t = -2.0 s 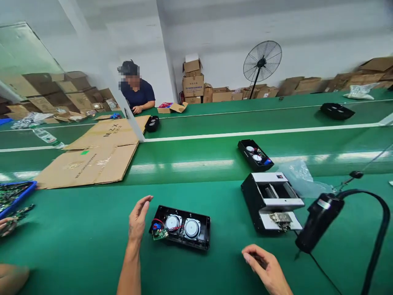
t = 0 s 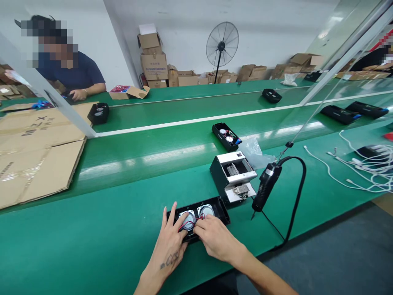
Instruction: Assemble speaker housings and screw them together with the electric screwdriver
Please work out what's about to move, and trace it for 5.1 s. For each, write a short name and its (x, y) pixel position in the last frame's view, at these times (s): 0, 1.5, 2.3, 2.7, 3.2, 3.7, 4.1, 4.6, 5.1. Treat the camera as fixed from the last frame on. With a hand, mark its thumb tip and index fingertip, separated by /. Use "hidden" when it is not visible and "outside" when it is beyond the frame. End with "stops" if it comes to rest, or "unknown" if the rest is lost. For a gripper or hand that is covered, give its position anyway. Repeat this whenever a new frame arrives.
black speaker housing: (196, 219) (196, 206) (197, 217) (198, 215) (196, 217) (197, 217) (199, 217) (199, 217) (199, 222)
black electric screwdriver: (266, 188) (266, 188) (270, 197) (271, 187) (258, 204) (239, 226) (263, 233) (278, 239) (278, 207)
left hand: (189, 241)/(189, 233) (187, 225)/(182, 220) (193, 236)/(186, 234) (193, 232)/(189, 231) (194, 233)/(194, 232) (196, 240)/(195, 232) (195, 241)/(191, 232) (200, 242)/(199, 235) (233, 174)/(237, 162)
right hand: (202, 235)/(197, 237) (190, 219)/(183, 208) (255, 190)/(261, 190) (249, 185)/(256, 187) unknown

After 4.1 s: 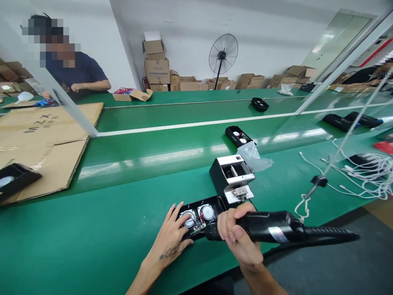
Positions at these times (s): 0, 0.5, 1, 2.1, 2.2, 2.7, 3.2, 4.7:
black speaker housing: (198, 218) (199, 217) (199, 221) (198, 219) (198, 218) (197, 216) (196, 208) (199, 218)
black electric screwdriver: (261, 228) (275, 233) (275, 208) (265, 193) (265, 193) (265, 193) (265, 193) (270, 195)
left hand: (194, 241)/(190, 233) (200, 240)/(199, 234) (233, 175)/(236, 165) (185, 235)/(190, 228) (187, 236)/(191, 228) (188, 234)/(194, 224) (188, 219)/(179, 216) (191, 235)/(188, 236)
right hand: (238, 226)/(238, 221) (256, 231)/(255, 226) (260, 195)/(266, 195) (199, 230)/(197, 236) (200, 234)/(197, 238) (199, 233)/(192, 229) (193, 217)/(186, 209) (254, 194)/(260, 191)

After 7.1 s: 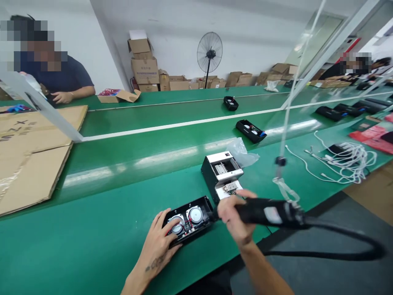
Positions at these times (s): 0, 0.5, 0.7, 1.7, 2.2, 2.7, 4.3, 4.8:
black electric screwdriver: hidden (252, 185) (283, 190) (249, 217) (256, 225) (258, 231) (243, 225) (234, 249)
left hand: (182, 239)/(179, 238) (195, 237)/(193, 227) (194, 233)/(193, 227) (191, 233)/(195, 228) (194, 234)/(197, 233) (192, 232)/(195, 236) (190, 234)/(192, 231) (192, 234)/(192, 233)

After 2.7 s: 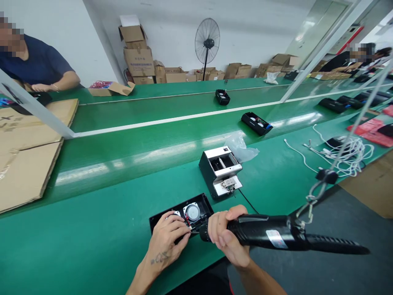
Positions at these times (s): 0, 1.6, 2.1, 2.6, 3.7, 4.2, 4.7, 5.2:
black speaker housing: (182, 218) (182, 217) (181, 214) (183, 221) (145, 148) stops
black electric screwdriver: (258, 231) (242, 223) (233, 248) (267, 222) (251, 175) stops
black speaker housing: hidden (16, 232) (16, 232) (16, 232) (16, 232) (16, 232) outside outside
left hand: (190, 230)/(193, 233) (187, 231)/(189, 227) (189, 231)/(189, 230) (160, 230)/(170, 226) (144, 163)/(146, 163) (148, 197)/(153, 194) (20, 272)/outside (132, 226)/(126, 209)
right hand: (225, 229)/(229, 222) (211, 219)/(217, 214) (197, 232)/(204, 232) (243, 206)/(249, 206) (236, 196)/(232, 196) (234, 178)/(230, 177) (219, 194)/(216, 192) unknown

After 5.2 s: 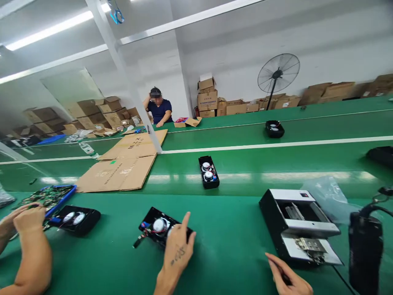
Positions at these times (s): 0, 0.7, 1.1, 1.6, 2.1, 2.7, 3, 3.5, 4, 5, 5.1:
black speaker housing: (166, 230) (242, 244) (251, 250) (247, 256) (249, 256) (249, 248) (247, 238) (246, 233) (244, 229) (246, 234) (247, 234)
left hand: (189, 233)/(188, 216) (202, 226)/(204, 221) (208, 244)/(207, 234) (225, 280)/(228, 273) (232, 291)/(227, 279) (226, 275)/(229, 268) (228, 256)/(217, 246) (229, 254)/(218, 244) (227, 253)/(218, 243) (227, 254)/(220, 246) (228, 255)/(221, 247)

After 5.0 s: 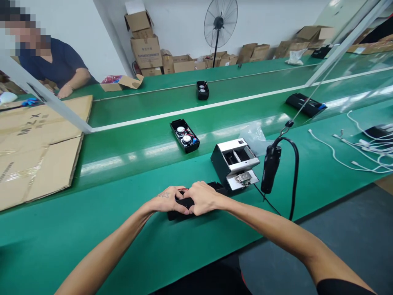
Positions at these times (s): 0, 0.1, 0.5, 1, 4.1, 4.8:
black electric screwdriver: (270, 169) (270, 169) (270, 169) (279, 181) hidden (296, 217)
black speaker housing: (196, 201) (197, 201) (201, 210) (200, 213) (194, 212) (192, 214)
left hand: (187, 214)/(181, 210) (188, 214)/(182, 210) (192, 228)/(188, 226) (195, 233)/(189, 231) (191, 229)/(187, 230) (201, 225)/(203, 221)
right hand: (190, 210)/(186, 204) (191, 211)/(186, 204) (227, 192)/(226, 181) (263, 177)/(269, 175) unknown

